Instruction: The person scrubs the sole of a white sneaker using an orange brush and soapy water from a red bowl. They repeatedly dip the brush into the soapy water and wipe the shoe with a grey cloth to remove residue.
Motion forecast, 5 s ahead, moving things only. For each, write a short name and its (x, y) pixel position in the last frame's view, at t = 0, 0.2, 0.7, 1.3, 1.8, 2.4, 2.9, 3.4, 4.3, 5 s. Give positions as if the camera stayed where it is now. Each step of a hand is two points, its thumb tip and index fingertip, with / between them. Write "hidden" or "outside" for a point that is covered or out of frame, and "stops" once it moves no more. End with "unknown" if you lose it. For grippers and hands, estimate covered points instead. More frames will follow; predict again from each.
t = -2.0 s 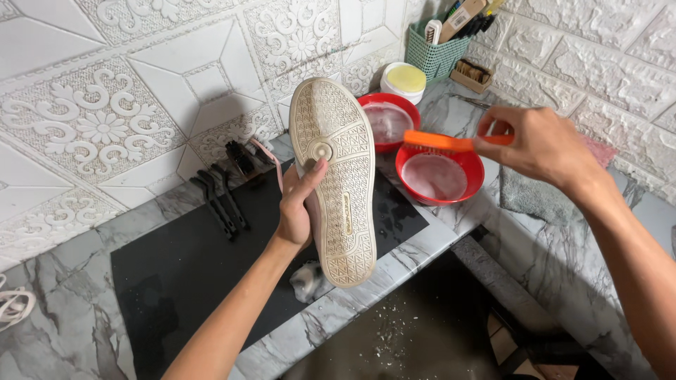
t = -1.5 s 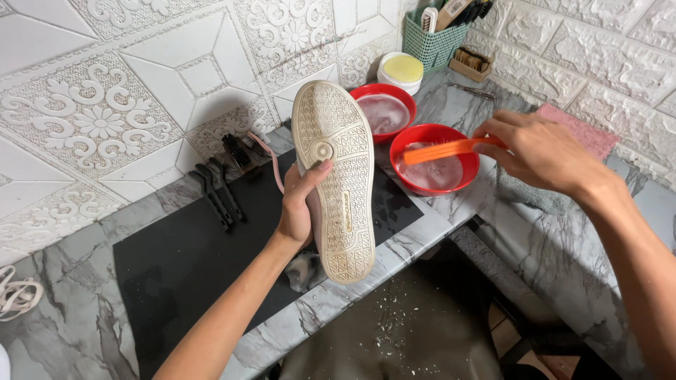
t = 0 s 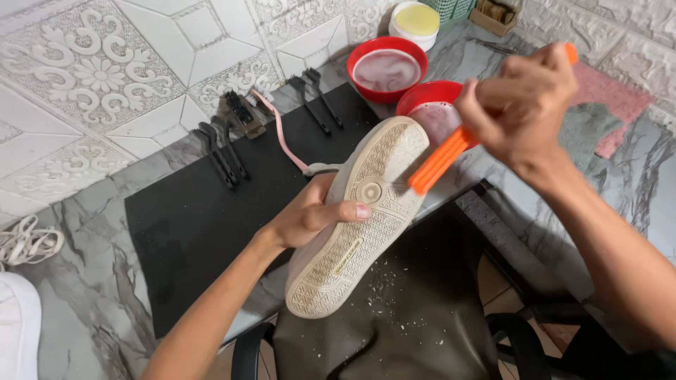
white sneaker with cream sole: (354, 220) (347, 221) (344, 233) (339, 238) (336, 242) (336, 241) (336, 241) (338, 234) (301, 184) (319, 189)
orange scrub brush: (475, 129) (462, 167) (473, 112) (461, 122) (459, 107) (456, 119) (462, 109) (463, 101) (492, 66) (424, 61)
left hand: (367, 218)/(372, 215) (359, 219)/(362, 216) (358, 232)/(373, 221) (356, 243)/(363, 232) (353, 244)/(362, 237) (350, 248)/(359, 237) (353, 247)/(361, 236) (345, 234)/(349, 233) (263, 156)/(300, 146) (284, 160)/(316, 153)
right hand: (485, 90)/(497, 130) (445, 128)/(470, 174) (477, 74)/(485, 110) (453, 83)/(478, 120) (456, 64)/(486, 108) (448, 79)/(477, 117) (455, 74)/(479, 113) (467, 64)/(473, 105) (495, 87)/(490, 64) (418, 73)/(423, 66)

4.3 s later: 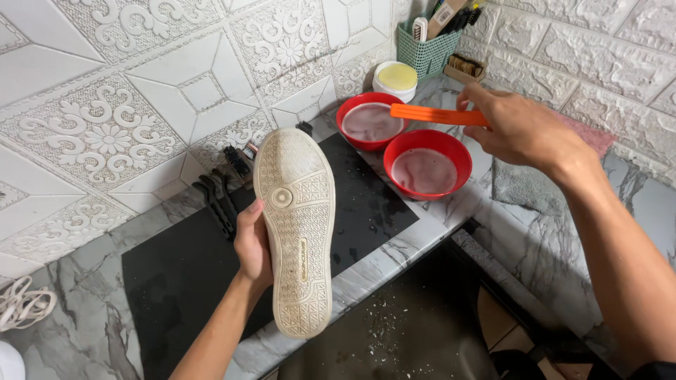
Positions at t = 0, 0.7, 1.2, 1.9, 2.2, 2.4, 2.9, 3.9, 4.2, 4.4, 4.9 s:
white sneaker with cream sole: (296, 232) (313, 235) (312, 230) (328, 247) (330, 256) (329, 257) (326, 252) (306, 232) (303, 234) (305, 235) (314, 236)
orange scrub brush: (465, 117) (405, 113) (462, 160) (435, 119) (386, 104) (375, 117) (359, 144) (405, 98) (398, 116) (402, 114) (465, 163)
left hand: (258, 207)/(294, 196) (279, 209)/(309, 201) (276, 209)/(312, 198) (305, 221)/(341, 213) (312, 235)/(345, 230) (313, 235)/(340, 240) (306, 230)/(338, 227) (260, 201)/(299, 186) (257, 203)/(295, 190) (260, 205)/(296, 195) (275, 211)/(311, 203)
right hand: (469, 136)/(463, 115) (400, 124)/(404, 117) (466, 173)/(464, 159) (450, 116)/(446, 127) (358, 75)/(384, 105) (351, 86)/(373, 115) (331, 113)/(367, 145) (412, 108)/(404, 94) (399, 124)/(397, 120) (401, 122)/(401, 119) (460, 178)/(463, 166)

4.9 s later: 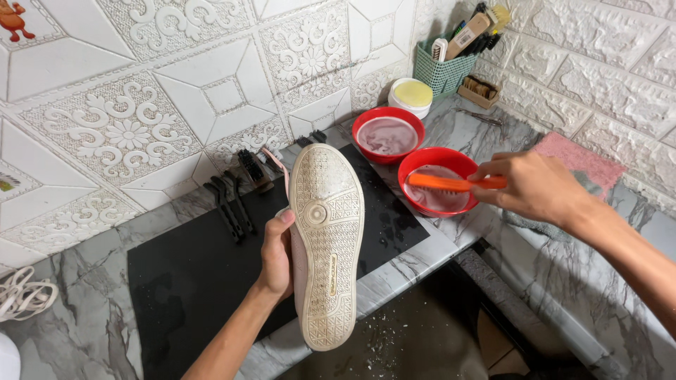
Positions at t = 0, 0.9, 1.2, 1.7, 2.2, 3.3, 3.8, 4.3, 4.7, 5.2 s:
white sneaker with cream sole: (326, 247) (348, 273) (343, 268) (323, 243) (318, 241) (341, 260) (343, 270) stops
orange scrub brush: (477, 184) (412, 126) (402, 120) (419, 98) (411, 131) (457, 160) (395, 150) (385, 136) (390, 126) (361, 184)
left hand: (290, 219)/(325, 213) (331, 246)/(366, 242) (324, 237)/(358, 237) (292, 211)/(324, 204) (284, 209)/(315, 202) (309, 221)/(346, 226) (322, 230)/(346, 251) (318, 226)/(351, 242) (317, 224)/(353, 232) (318, 226)/(345, 250)
right hand: (473, 198)/(475, 187) (398, 98)/(411, 129) (398, 96)/(409, 124) (405, 122)/(419, 99) (412, 138)/(410, 133) (469, 176)/(456, 167) (376, 126)/(395, 161) (373, 107)/(387, 138) (373, 98)/(390, 130) (334, 160)/(368, 186)

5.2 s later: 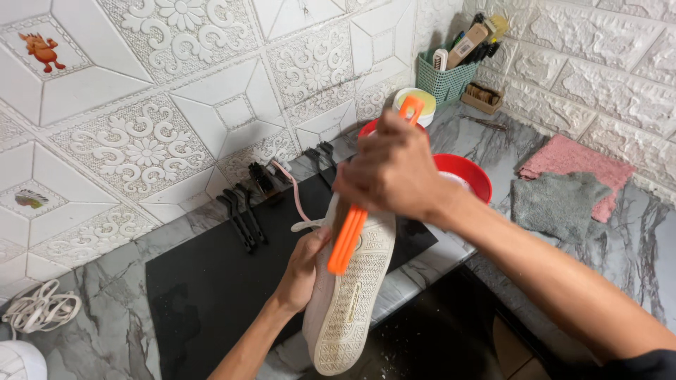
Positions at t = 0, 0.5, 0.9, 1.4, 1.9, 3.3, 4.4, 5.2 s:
orange scrub brush: (368, 192) (394, 146) (372, 192) (393, 135) (385, 156) (391, 191) (384, 189) (380, 197)
left hand: (327, 234)/(354, 257) (323, 236)/(359, 242) (323, 236)/(338, 260) (324, 233)/(359, 236) (329, 235)/(362, 241) (320, 242)/(349, 250) (326, 243)/(357, 221) (325, 247)/(333, 270)
right hand: (341, 171)/(374, 194) (387, 123)/(389, 146) (360, 163)/(384, 192) (390, 116)/(401, 142) (380, 129)/(390, 162) (378, 167)/(401, 197) (372, 157)/(402, 183) (374, 169)/(399, 199)

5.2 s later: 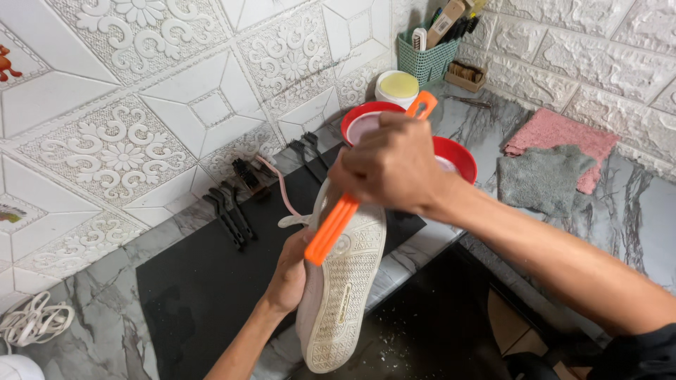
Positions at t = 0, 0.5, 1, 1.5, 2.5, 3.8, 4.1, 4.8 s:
white sneaker with cream sole: (342, 272) (340, 274) (335, 269) (329, 262) (321, 247) (334, 263) stops
orange scrub brush: (361, 187) (375, 138) (369, 130) (361, 169) (435, 122) (358, 173) (342, 184) (337, 228)
left hand: (310, 241)/(321, 263) (306, 232)/(345, 242) (299, 233)/(339, 233) (291, 231)/(326, 239) (289, 226)/(322, 222) (309, 225)/(337, 229) (304, 218)/(327, 245) (299, 226)/(329, 249)
right hand: (353, 158)/(380, 187) (376, 112)/(393, 146) (366, 104)/(377, 135) (352, 145)/(370, 172) (430, 133)/(433, 129) (332, 153)/(362, 177) (305, 170)/(343, 185) (294, 227)/(331, 232)

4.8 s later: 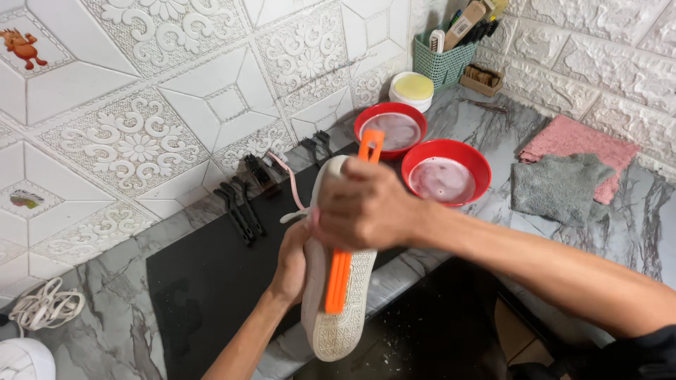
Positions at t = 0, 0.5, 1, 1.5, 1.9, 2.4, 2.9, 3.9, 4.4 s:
white sneaker with cream sole: (340, 264) (340, 254) (339, 252) (326, 246) (316, 237) (285, 196) (342, 188) (357, 195) (356, 199)
orange scrub brush: (350, 228) (356, 184) (356, 200) (365, 194) (420, 95) (414, 130) (474, 148) (424, 187) (408, 133)
left hand: (310, 224)/(339, 249) (310, 218)/(326, 244) (312, 221)/(329, 242) (297, 214)/(325, 215) (286, 226)/(310, 215) (257, 201)/(270, 179) (326, 188)/(339, 179) (341, 186)/(360, 185) (340, 189)/(350, 198)
right hand: (307, 225)/(343, 232) (331, 162)/(362, 184) (327, 190)/(360, 201) (348, 165)/(376, 194) (396, 87)/(418, 89) (409, 139)/(409, 132) (471, 164)/(473, 153) (370, 178)/(423, 186) (386, 110)/(412, 139)

